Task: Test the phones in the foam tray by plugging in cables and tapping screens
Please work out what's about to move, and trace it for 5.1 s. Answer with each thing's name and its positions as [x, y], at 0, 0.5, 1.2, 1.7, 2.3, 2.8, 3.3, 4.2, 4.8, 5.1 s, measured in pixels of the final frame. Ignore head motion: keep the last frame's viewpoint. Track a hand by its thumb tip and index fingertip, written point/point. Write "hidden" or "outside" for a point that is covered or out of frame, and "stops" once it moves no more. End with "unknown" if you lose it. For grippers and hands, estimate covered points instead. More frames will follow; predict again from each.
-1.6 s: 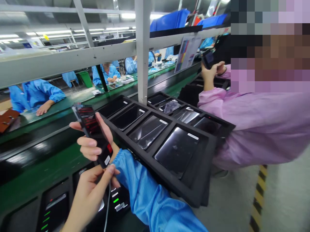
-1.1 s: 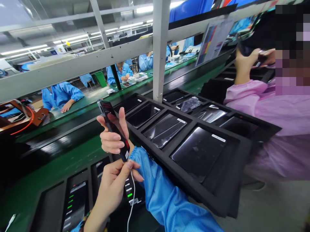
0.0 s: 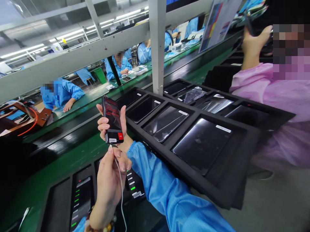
black phone with red text on screen: [112, 121] [111, 120] [115, 120] [112, 120] [113, 121] [115, 122] [115, 122] [103, 130] [89, 173] [72, 203]
white charging cable: [122, 190] [107, 184] [109, 191] [108, 192] [108, 193] [111, 192] [109, 192] [101, 223] outside outside
left hand: [118, 146]/[120, 157] [109, 159]/[104, 150] [110, 144]/[117, 149] [107, 145]/[116, 151] [108, 146]/[116, 152] [109, 145]/[121, 147] [111, 146]/[120, 149] [90, 154]/[96, 164] outside outside
right hand: [124, 108]/[98, 105] [124, 109]/[94, 104] [126, 105]/[98, 105] [125, 102]/[95, 109] [124, 105]/[95, 110] [124, 109]/[99, 110] [123, 109]/[98, 109] [114, 111]/[87, 121] [81, 159]/[75, 175] [62, 190]/[60, 201]

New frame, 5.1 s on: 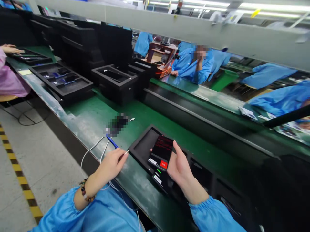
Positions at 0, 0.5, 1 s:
black phone with red text on screen: [161, 153] [152, 146] [152, 146]
white charging cable: [111, 183] [113, 170] [113, 170]
left hand: [129, 153]/[127, 161] [124, 150]/[126, 150] [122, 151]/[123, 151]
right hand: [170, 142]/[157, 141] [175, 152]/[171, 147] [175, 139]/[171, 139]

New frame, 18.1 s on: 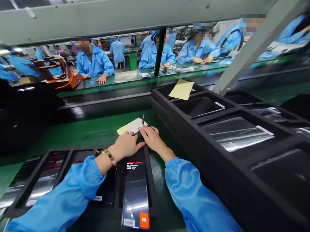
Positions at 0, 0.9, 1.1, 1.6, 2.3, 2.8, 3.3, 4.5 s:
yellow sheet of white labels: [131, 127] [144, 126] [140, 127] [133, 131] [133, 139] stops
black pen: [143, 122] [153, 114] [150, 119] [151, 126] [154, 128] stops
left hand: [143, 141]/[135, 136] [154, 142]/[149, 134] [160, 146]/[152, 132] [150, 146]/[138, 129] [142, 153]/[134, 139] [144, 153]/[132, 142] stops
right hand: [141, 129]/[136, 131] [153, 119]/[146, 115] [149, 125]/[144, 119] [146, 118]/[145, 124] [139, 122]/[144, 129] [134, 128]/[142, 131] [138, 130]/[144, 133] [139, 131]/[146, 135]

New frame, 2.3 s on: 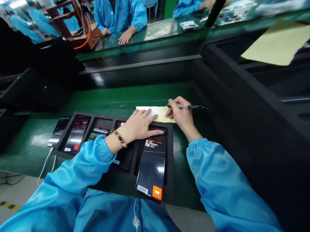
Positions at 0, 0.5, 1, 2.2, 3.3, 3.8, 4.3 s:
black pen: [186, 107] [183, 112] [183, 109] stops
right hand: [166, 97]/[171, 106] [159, 103]/[167, 108] [163, 106]/[170, 111] [163, 107]/[172, 113] stops

